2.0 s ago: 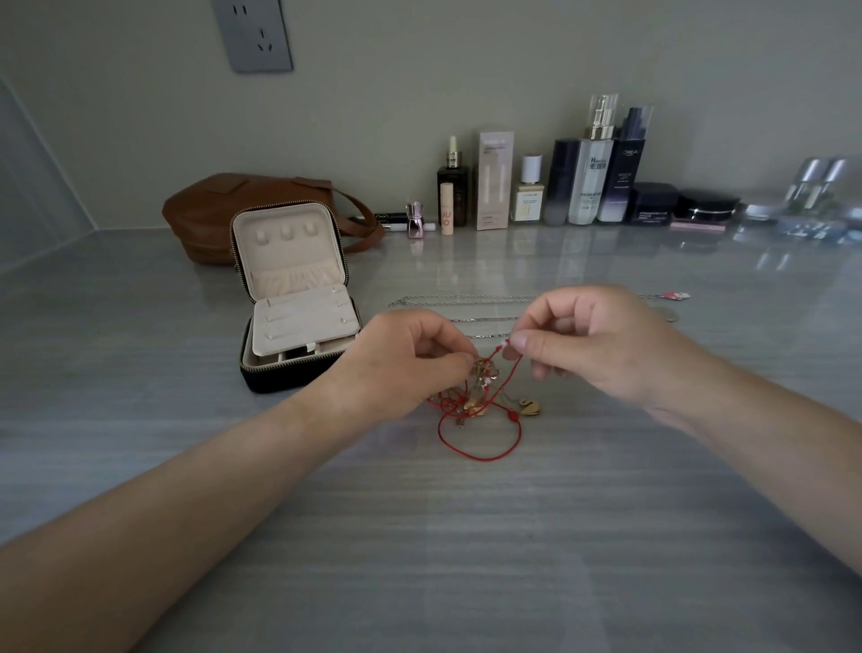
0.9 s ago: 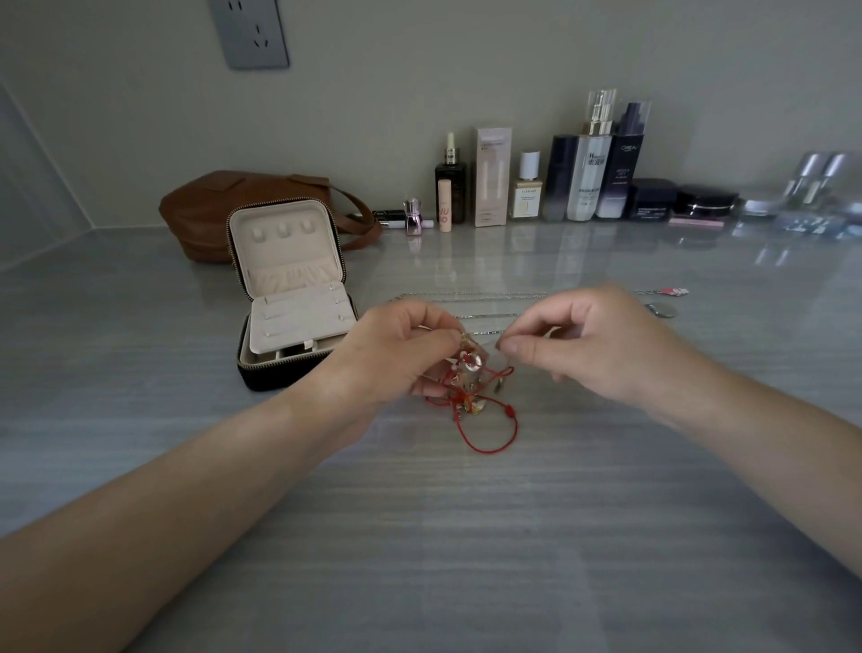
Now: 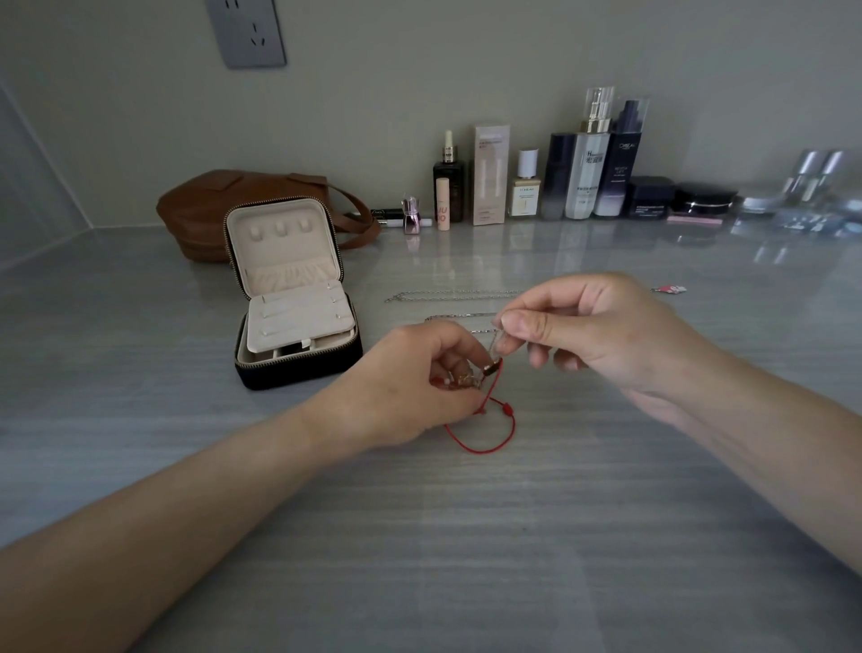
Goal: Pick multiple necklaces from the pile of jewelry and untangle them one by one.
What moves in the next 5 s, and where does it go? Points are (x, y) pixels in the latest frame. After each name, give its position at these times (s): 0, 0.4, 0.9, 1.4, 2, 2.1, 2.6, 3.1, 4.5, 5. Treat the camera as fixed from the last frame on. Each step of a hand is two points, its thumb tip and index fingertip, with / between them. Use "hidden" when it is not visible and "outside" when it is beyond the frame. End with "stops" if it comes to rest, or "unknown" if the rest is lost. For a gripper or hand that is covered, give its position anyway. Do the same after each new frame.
left hand: (486, 404)/(495, 367) (485, 397)/(483, 387) (475, 378)/(489, 368) (463, 377)/(484, 351) (465, 371)/(480, 349) (471, 376)/(487, 351) (470, 373)/(488, 352) (465, 359)/(494, 355) (469, 349)/(478, 368) (468, 341)/(464, 371)
right hand: (497, 323)/(491, 328) (520, 300)/(516, 311) (499, 324)/(496, 325) (506, 362)/(516, 370) (462, 386)/(472, 372) (469, 380)/(482, 375) (487, 349)/(495, 348) (484, 367)/(483, 370) (482, 342)/(491, 348) (493, 354)/(493, 357)

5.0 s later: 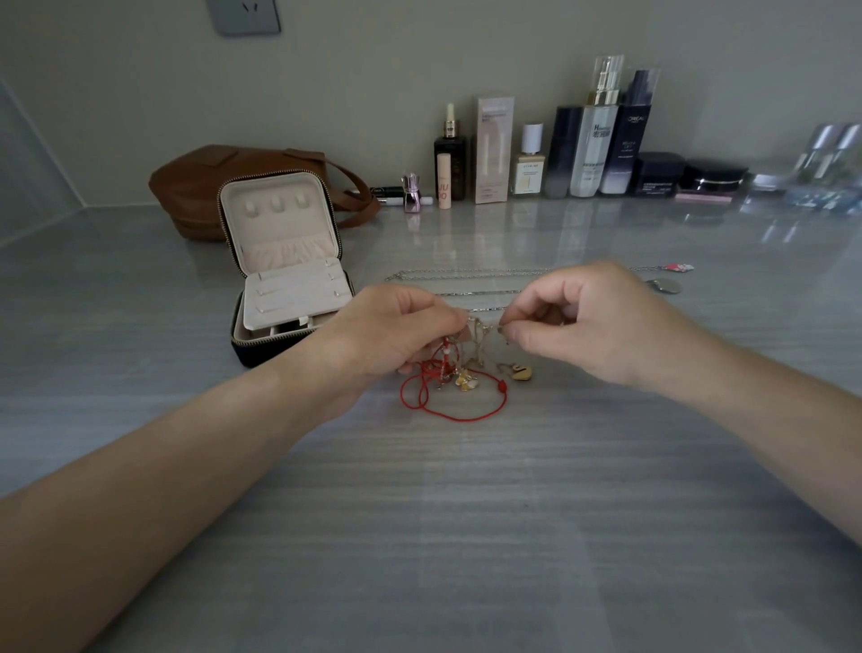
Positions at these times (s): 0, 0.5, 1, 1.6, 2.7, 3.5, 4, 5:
tangled bunch of necklaces with red cord: (461, 366) (454, 362) (446, 370) (452, 370) (441, 358) (450, 362) stops
left hand: (469, 318)/(466, 348) (453, 299)/(452, 326) (474, 330)/(486, 321) (480, 339)/(484, 338) (450, 293)/(457, 298) (473, 306)/(479, 310) (473, 314)/(478, 315) (472, 314)/(476, 312)
right hand: (496, 330)/(495, 333) (504, 309)/(510, 337) (514, 294)/(514, 313) (493, 376)/(491, 369) (489, 352)/(491, 354) (460, 347)/(464, 342) (483, 314)/(482, 317) (482, 327)/(482, 322)

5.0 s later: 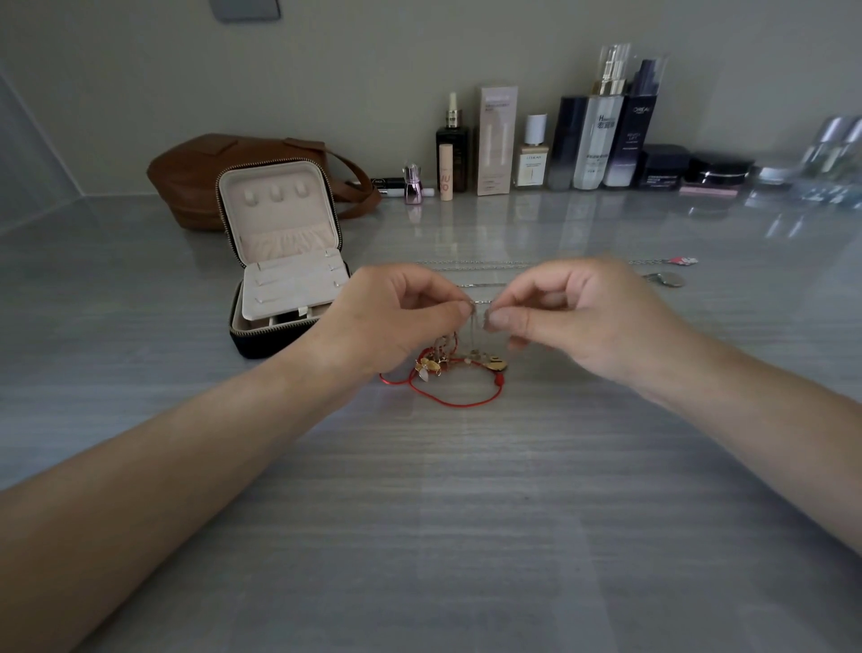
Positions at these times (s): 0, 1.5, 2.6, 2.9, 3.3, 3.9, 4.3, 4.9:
tangled bunch of necklaces with red cord: (446, 358) (448, 356) (473, 361) (470, 360) (463, 361) (462, 364) (461, 365) (448, 362)
left hand: (474, 306)/(477, 303) (468, 299)/(474, 301) (473, 343)/(483, 339) (469, 337)/(481, 333) (451, 322)/(479, 325) (488, 324)/(483, 328) (496, 332)/(487, 331) (465, 286)/(478, 307)
right hand: (483, 319)/(483, 313) (485, 303)/(483, 303) (496, 294)/(495, 295) (498, 287)/(497, 288) (521, 266)/(518, 273) (508, 273)/(507, 279) stops

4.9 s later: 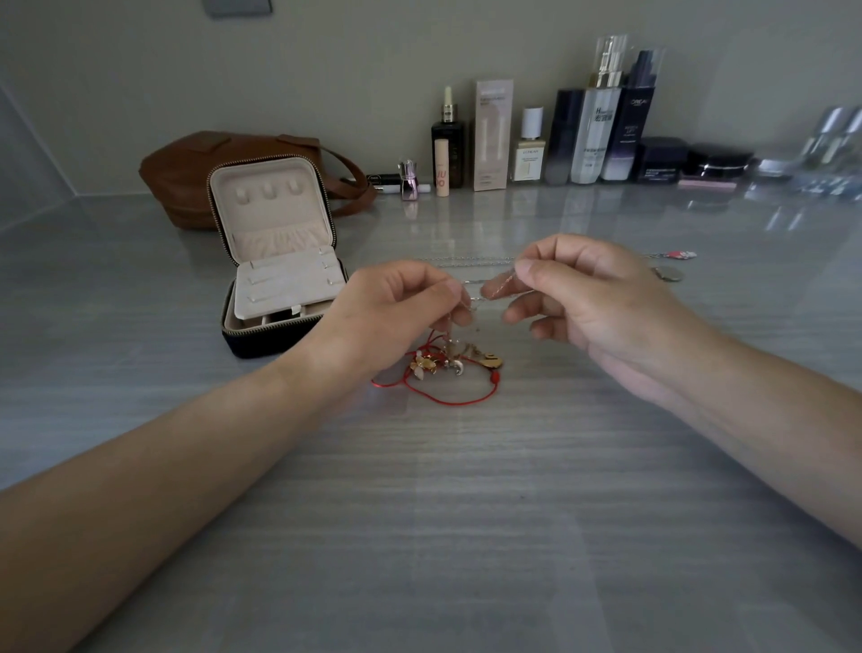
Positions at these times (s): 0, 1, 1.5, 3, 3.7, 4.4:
tangled bunch of necklaces with red cord: (443, 359) (441, 359) (442, 360) (461, 360) (457, 361) (454, 356)
left hand: (460, 283)/(472, 304) (458, 283)/(470, 306) (466, 297)/(481, 310) (453, 359)/(460, 350) (474, 343)/(476, 333) (453, 330)/(465, 318)
right hand: (508, 267)/(504, 276) (510, 266)/(515, 276) (503, 294)/(525, 327) (478, 338)/(485, 342) (473, 349)/(482, 356) (481, 333)/(479, 338)

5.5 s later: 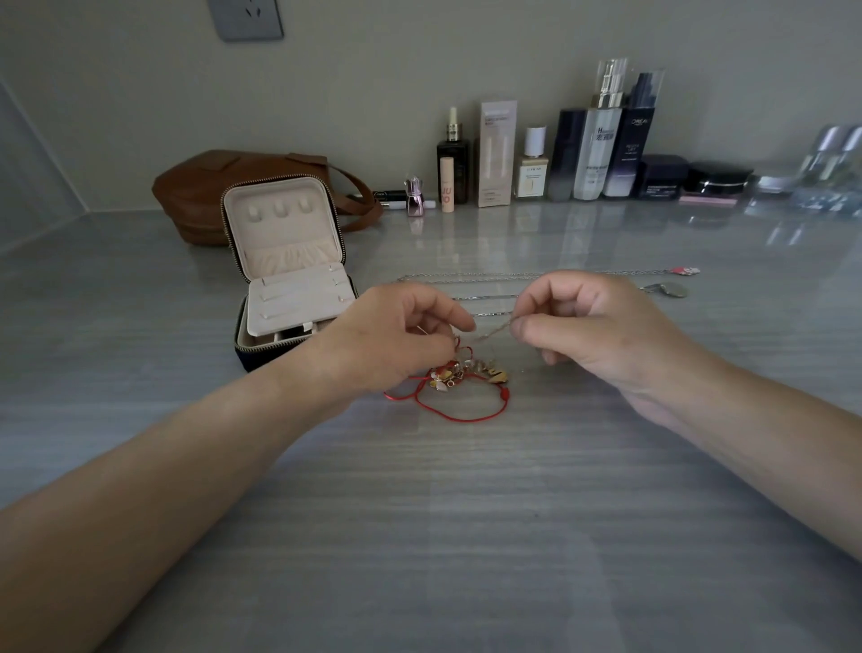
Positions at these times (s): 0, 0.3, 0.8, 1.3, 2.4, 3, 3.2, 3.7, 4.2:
left hand: (445, 347)/(478, 330) (450, 342)/(472, 337) (462, 311)/(475, 322) (487, 327)/(494, 332) (490, 321)/(498, 324) (485, 329)/(484, 327) (477, 315)/(476, 324) (470, 302)/(474, 327) (465, 288)/(464, 321)
right hand: (505, 332)/(508, 327) (507, 341)/(507, 339) (491, 378)/(496, 375) (478, 372)/(472, 367) (468, 359)/(472, 353) (511, 300)/(512, 320) (514, 292)/(515, 311) (520, 292)/(522, 303) (509, 320)/(509, 316)

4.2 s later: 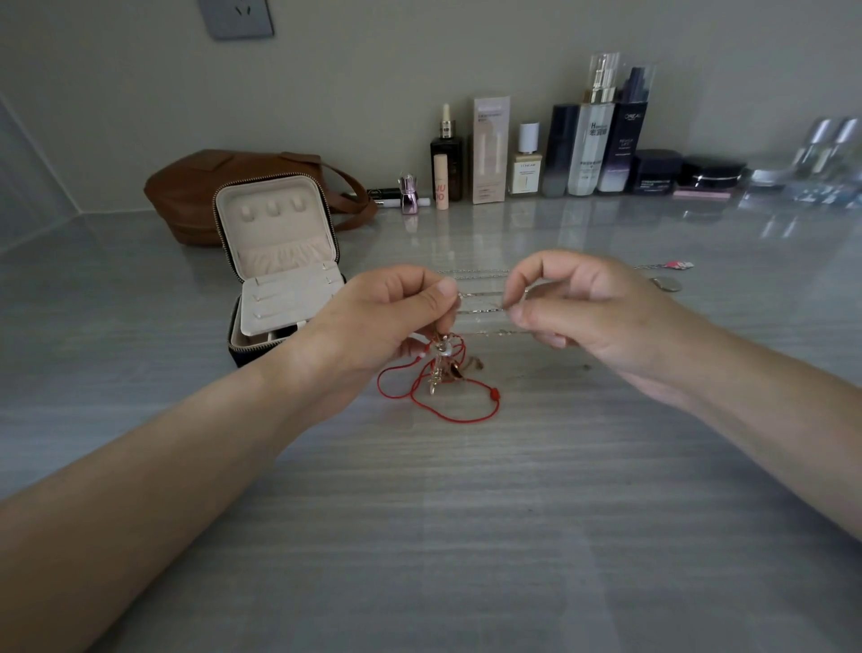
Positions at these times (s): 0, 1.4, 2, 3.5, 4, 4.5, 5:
tangled bunch of necklaces with red cord: (444, 366) (434, 371) (428, 366) (453, 381) (453, 372) stops
left hand: (457, 284)/(457, 318) (465, 307)/(469, 334) (435, 290)/(447, 314) (470, 353)/(483, 335) (474, 344)/(474, 334) (480, 342)/(484, 338) (474, 318)/(474, 329)
right hand: (502, 316)/(501, 312) (523, 262)/(532, 278) (542, 276)/(589, 290) (510, 287)/(504, 309) (517, 292)/(520, 314) (472, 340)/(475, 337) (486, 329)/(484, 339)

